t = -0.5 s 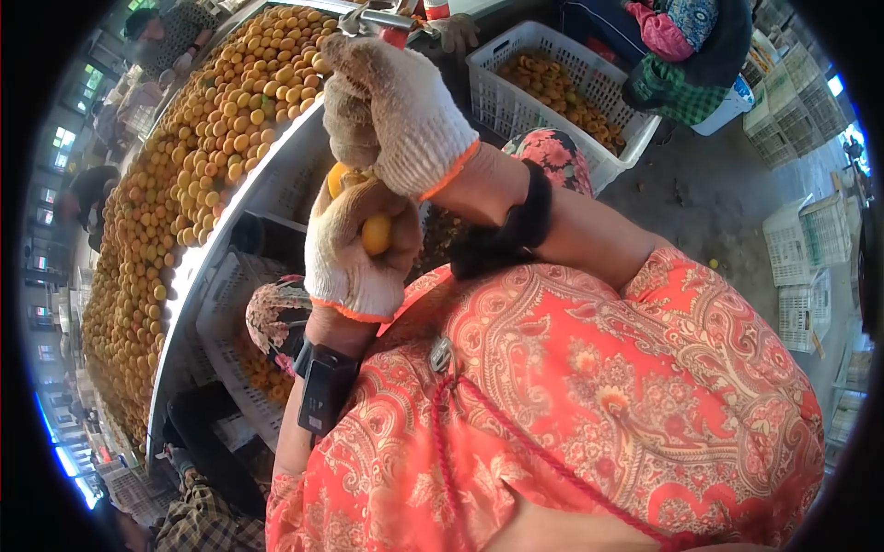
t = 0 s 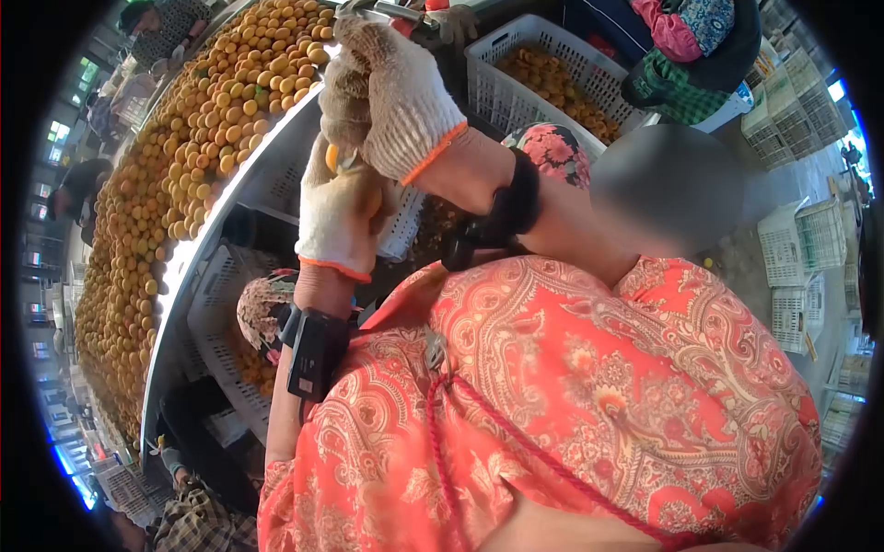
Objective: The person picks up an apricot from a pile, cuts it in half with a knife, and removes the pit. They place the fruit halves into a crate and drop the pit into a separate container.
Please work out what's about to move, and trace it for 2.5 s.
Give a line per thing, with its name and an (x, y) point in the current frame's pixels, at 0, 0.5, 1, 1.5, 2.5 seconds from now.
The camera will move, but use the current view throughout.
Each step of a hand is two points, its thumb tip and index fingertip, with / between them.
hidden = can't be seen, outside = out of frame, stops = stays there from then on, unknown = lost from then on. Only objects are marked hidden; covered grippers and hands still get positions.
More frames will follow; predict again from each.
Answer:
red-handled knife: (398, 28) (383, 57) (431, 81) (414, 96) (408, 81)
halved apricot: (340, 159) (269, 202) hidden hidden hidden
left hand: (367, 154)/(361, 129) (228, 180)/(281, 167) (142, 302)/(143, 309) (305, 57)/(308, 50) (336, 58)/(337, 37)
right hand: (343, 30)/(361, 64) (346, 71)/(362, 87) (404, 86)/(411, 98) (397, 103)/(407, 115) (400, 91)/(409, 104)

